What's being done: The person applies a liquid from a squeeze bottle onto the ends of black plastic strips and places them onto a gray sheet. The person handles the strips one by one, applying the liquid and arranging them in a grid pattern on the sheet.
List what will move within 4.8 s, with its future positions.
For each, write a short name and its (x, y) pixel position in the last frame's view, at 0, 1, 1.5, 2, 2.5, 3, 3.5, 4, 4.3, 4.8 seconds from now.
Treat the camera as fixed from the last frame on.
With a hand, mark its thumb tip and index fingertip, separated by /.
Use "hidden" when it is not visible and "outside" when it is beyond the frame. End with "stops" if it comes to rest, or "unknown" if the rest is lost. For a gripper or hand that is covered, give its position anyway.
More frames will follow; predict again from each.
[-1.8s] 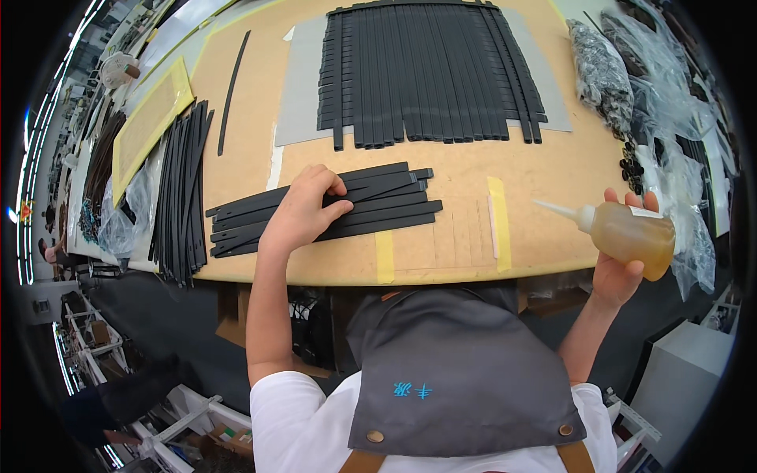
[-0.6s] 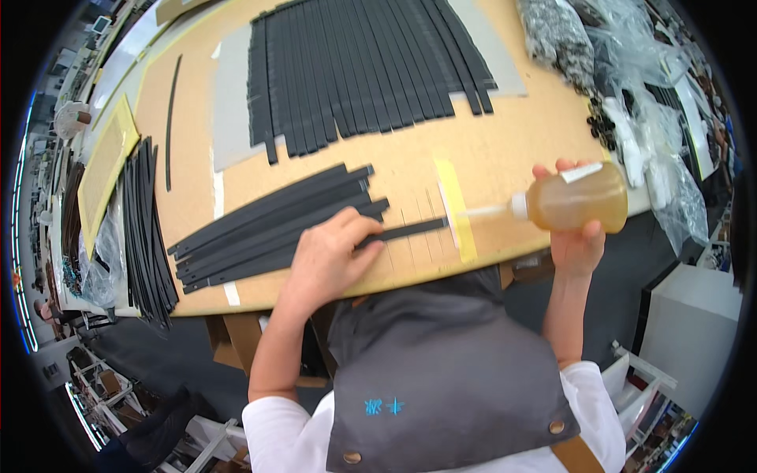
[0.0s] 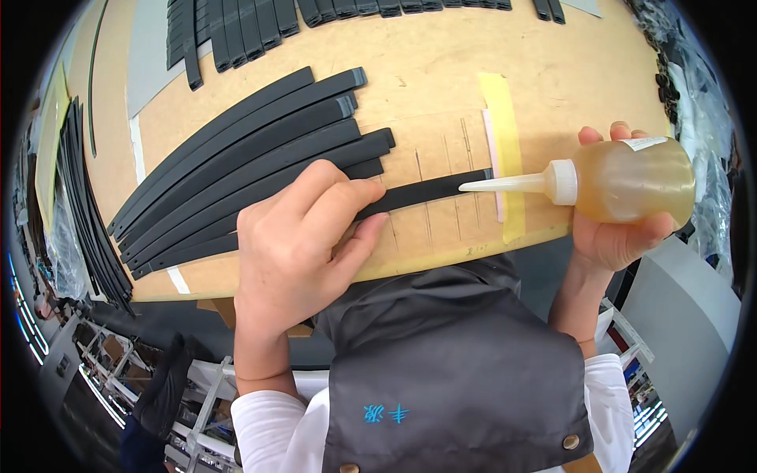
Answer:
squeeze bottle of amber liquid: (627, 181) (604, 170) (599, 169) (598, 160) (596, 160) (597, 153) (598, 153) (612, 160) (628, 161) (606, 162)
black plastic strip: (305, 222) (281, 227) (290, 226) stops
left hand: (365, 216)/(367, 191) (365, 213)/(365, 192) (364, 215)/(363, 191) (368, 212)/(364, 192) (367, 215)/(366, 191) (368, 214)/(367, 192) (368, 213)/(367, 191) (380, 211)/(381, 189) (373, 212)/(374, 189) (374, 216)/(378, 192)
right hand: (668, 253)/(649, 142) (637, 197)/(606, 110) (631, 192)/(599, 105) (633, 179)/(599, 102) (631, 174)/(591, 104) (631, 167)/(596, 100) (633, 165)/(598, 97) (658, 175)/(611, 108) (674, 178)/(623, 115) (648, 176)/(604, 109)

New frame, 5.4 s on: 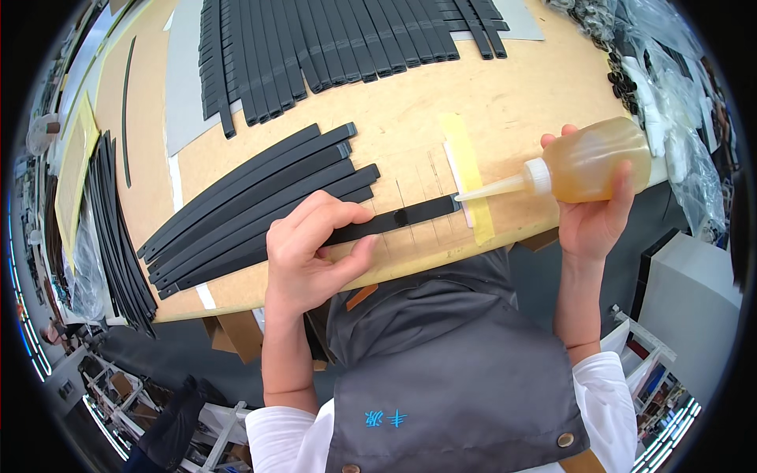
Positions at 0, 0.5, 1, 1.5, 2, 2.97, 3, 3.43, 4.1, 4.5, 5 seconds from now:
squeeze bottle of amber liquid: (591, 162) (588, 164) (594, 164) (616, 159) (608, 162) (514, 168) (513, 169) (509, 170) (558, 158) (572, 156) (565, 165)
black plastic strip: (307, 240) (308, 242) (303, 241) (212, 247) (285, 255) (273, 266) (273, 266) (268, 268) (291, 259) (305, 248) (313, 261)
left hand: (363, 237)/(360, 217) (362, 237)/(361, 217) (361, 238)/(358, 216) (97, 255)/(87, 216) (176, 296)/(184, 275) (185, 305)/(188, 279) (185, 305)/(188, 279) (184, 307)/(187, 280) (214, 291)/(233, 280) (343, 246)/(339, 229) (359, 251)/(350, 242)
right hand: (629, 163)/(588, 124) (623, 164)/(583, 126) (637, 165)/(595, 128) (652, 167)/(621, 131) (645, 166)/(610, 132) (535, 169)/(503, 127) (534, 169)/(502, 127) (526, 171)/(498, 131) (610, 150)/(561, 119) (619, 150)/(566, 120) (613, 157)/(559, 129)

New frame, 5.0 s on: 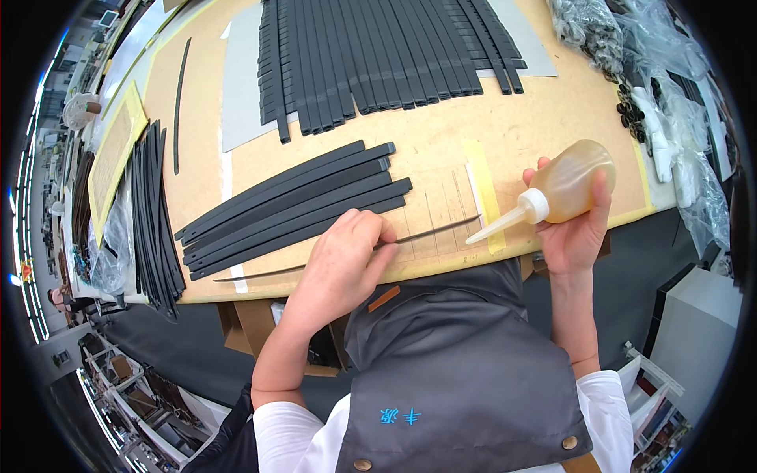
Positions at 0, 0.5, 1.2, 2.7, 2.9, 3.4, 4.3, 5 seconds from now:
squeeze bottle of amber liquid: (568, 184) (542, 181) (541, 189) (599, 185) (610, 176) (628, 165) (629, 171) (633, 177)
black plastic strip: (348, 254) (347, 252) (346, 250) (350, 249) (343, 250) (308, 59) outside outside
left hand: (389, 250)/(382, 240) (403, 246)/(399, 230) (404, 245)/(400, 229) (391, 244)/(385, 225) (389, 243)/(385, 219) (330, 28)/(336, 26) outside outside
right hand: (608, 175)/(564, 154) (570, 174)/(538, 151) (575, 181)/(537, 154) (632, 184)/(601, 153) (644, 178)/(613, 149) (653, 172)/(634, 146) (652, 175)/(637, 148) (652, 186)/(633, 151)

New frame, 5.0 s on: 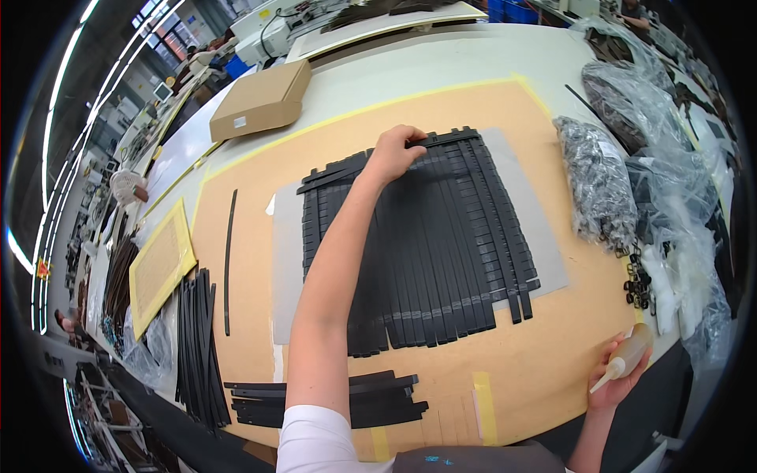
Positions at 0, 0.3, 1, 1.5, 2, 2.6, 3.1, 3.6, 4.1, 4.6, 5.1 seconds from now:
left hand: (425, 151)/(424, 138) (430, 153)/(429, 142) (431, 154)/(429, 144) (427, 154)/(427, 145) (426, 154)/(427, 147) (426, 152)/(426, 146) (427, 152)/(427, 146) (425, 174)/(427, 166) (440, 269)/(436, 229) (442, 268)/(439, 229) (395, 255)/(391, 216)

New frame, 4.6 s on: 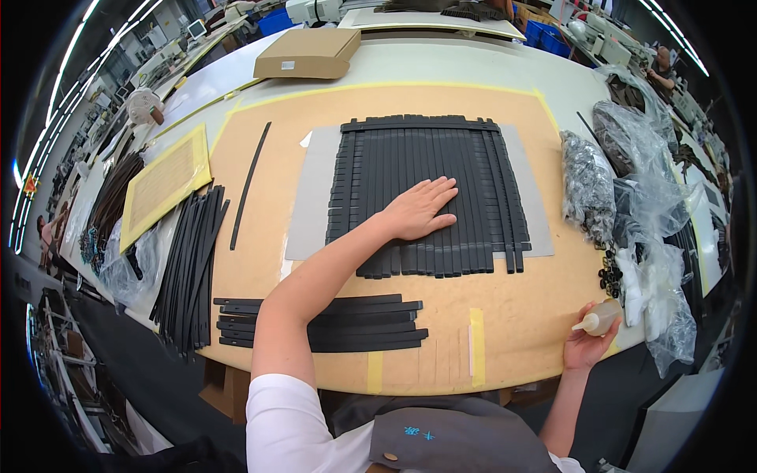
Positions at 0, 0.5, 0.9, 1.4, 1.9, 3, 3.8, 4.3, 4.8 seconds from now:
left hand: (453, 218)/(454, 188) (415, 199)/(417, 168) (410, 218)/(415, 182) (405, 221)/(413, 184) (400, 223)/(416, 185) (402, 224)/(408, 188) (420, 315)/(442, 275) (466, 409)/(489, 392) (473, 391)/(488, 382)
right hand: (617, 322)/(610, 300) (618, 320)/(609, 299) (619, 319)/(609, 299) (618, 318)/(610, 299) (618, 318)/(610, 299) (618, 318)/(606, 301) (616, 316)/(603, 302) (601, 318)/(592, 315) unknown

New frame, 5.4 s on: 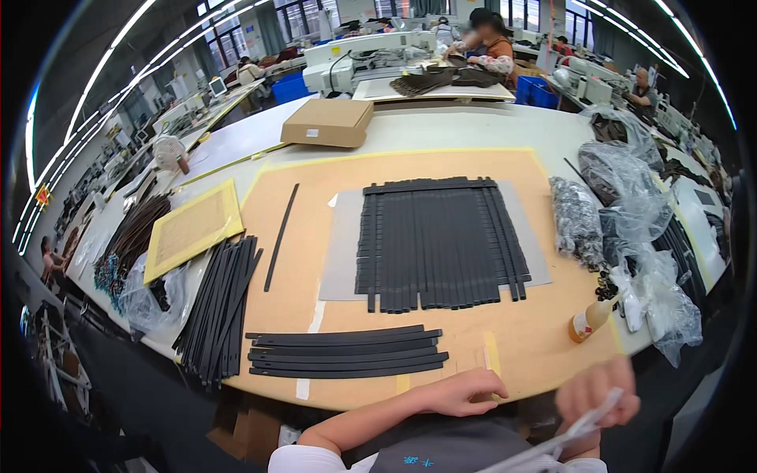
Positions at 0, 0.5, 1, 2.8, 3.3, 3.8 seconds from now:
left hand: (492, 406)/(502, 396) (490, 405)/(499, 397) (527, 412)/(545, 406) (518, 415)/(521, 409) (508, 415)/(513, 407) (510, 417)/(510, 410)
right hand: (619, 408)/(614, 403) (513, 390)/(514, 388) (586, 321)/(572, 331) unknown

